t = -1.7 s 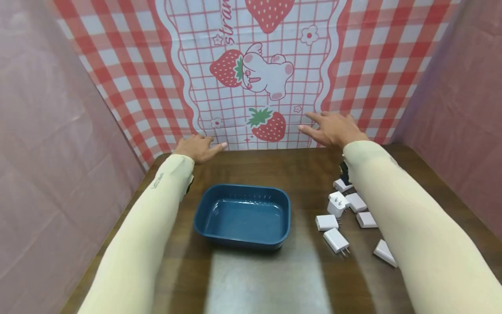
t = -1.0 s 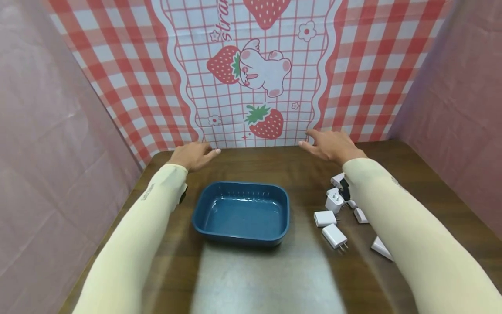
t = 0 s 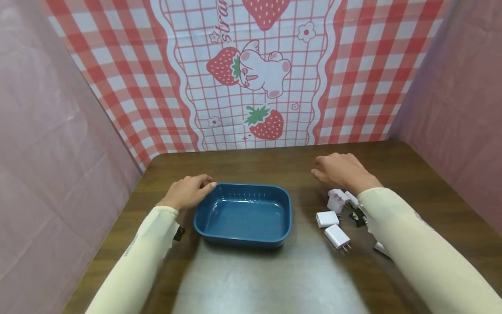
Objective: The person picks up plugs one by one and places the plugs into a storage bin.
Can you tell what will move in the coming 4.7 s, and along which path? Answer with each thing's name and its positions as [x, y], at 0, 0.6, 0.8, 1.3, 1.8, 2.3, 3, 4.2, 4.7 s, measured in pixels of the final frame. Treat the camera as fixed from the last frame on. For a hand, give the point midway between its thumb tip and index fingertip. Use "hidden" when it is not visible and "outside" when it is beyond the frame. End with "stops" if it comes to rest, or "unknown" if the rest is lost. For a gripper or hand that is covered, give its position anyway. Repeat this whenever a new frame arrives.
white charger plug: [336, 201] [336, 201] [336, 201] [336, 201] [335, 202] [335, 202] [334, 197] [282, 187] [258, 199]
left hand: [219, 183] [216, 191] [215, 193] stops
right hand: [318, 169] [326, 179] [330, 184] [337, 191] [340, 198] [338, 201] [337, 196] [285, 187] [261, 199]

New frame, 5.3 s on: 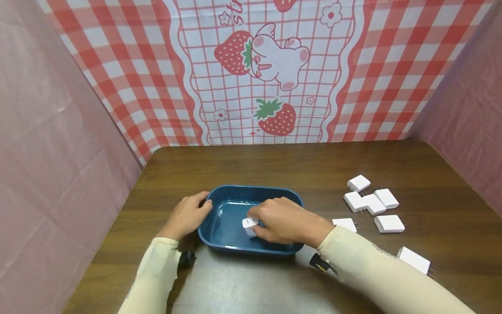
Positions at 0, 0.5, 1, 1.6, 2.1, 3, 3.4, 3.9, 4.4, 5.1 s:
white charger plug: [251, 226] [233, 232] [230, 228] stops
white charger plug: [305, 256] [305, 256] [305, 256] [305, 256] [305, 256] [305, 256] [353, 244] [353, 245] [356, 248] [358, 249]
right hand: [254, 225] [236, 228] [236, 221] [244, 227] [270, 217] [338, 227] [350, 242] [349, 244] [351, 245] [353, 249]

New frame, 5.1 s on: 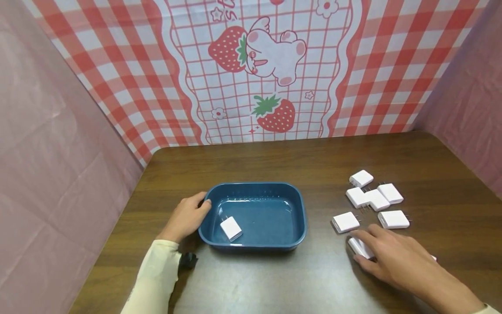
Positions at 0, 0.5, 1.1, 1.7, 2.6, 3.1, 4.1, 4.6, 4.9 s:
white charger plug: [361, 248] [361, 248] [363, 240] [347, 227] [302, 221] [275, 205] [243, 200] [235, 201] [232, 204]
right hand: [355, 247] [356, 246] [358, 236] [347, 225] [299, 220] [273, 207] [245, 202] [237, 202] [234, 205]

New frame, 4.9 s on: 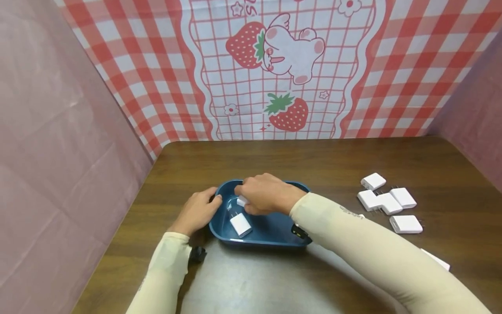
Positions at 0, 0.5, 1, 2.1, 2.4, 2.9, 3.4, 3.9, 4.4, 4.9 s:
white charger plug: [403, 198] [403, 198] [403, 198] [403, 198] [403, 198] [403, 198] [403, 198] [403, 198] [405, 199] [415, 199]
right hand: [245, 202] [243, 203] [241, 201] [284, 185] [300, 184] [327, 183] [364, 187] [386, 196] [394, 202] [413, 199]

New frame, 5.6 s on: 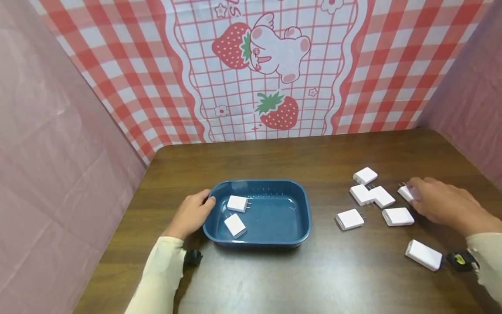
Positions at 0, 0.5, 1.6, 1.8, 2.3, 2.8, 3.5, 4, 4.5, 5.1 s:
white charger plug: [407, 194] [402, 198] [391, 191] [380, 190] [356, 193] [337, 194] [311, 193] [283, 209] [265, 216] [238, 228]
right hand: [415, 194] [406, 199] [390, 191] [379, 190] [356, 193] [337, 194] [310, 194] [282, 212] [265, 220] [238, 229]

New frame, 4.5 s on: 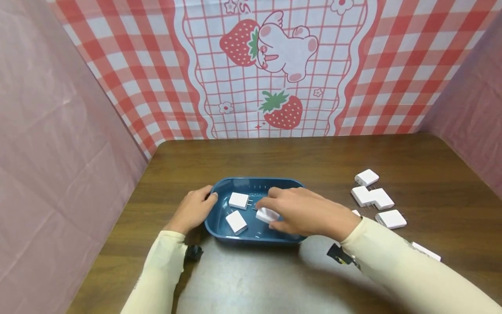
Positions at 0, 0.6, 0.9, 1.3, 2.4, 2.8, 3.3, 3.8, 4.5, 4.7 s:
white charger plug: [267, 215] [240, 225] [230, 228] stops
right hand: [268, 218] [241, 226] [232, 228] [244, 221] [306, 202] [329, 204] [354, 208] [380, 218] [411, 247] [414, 250]

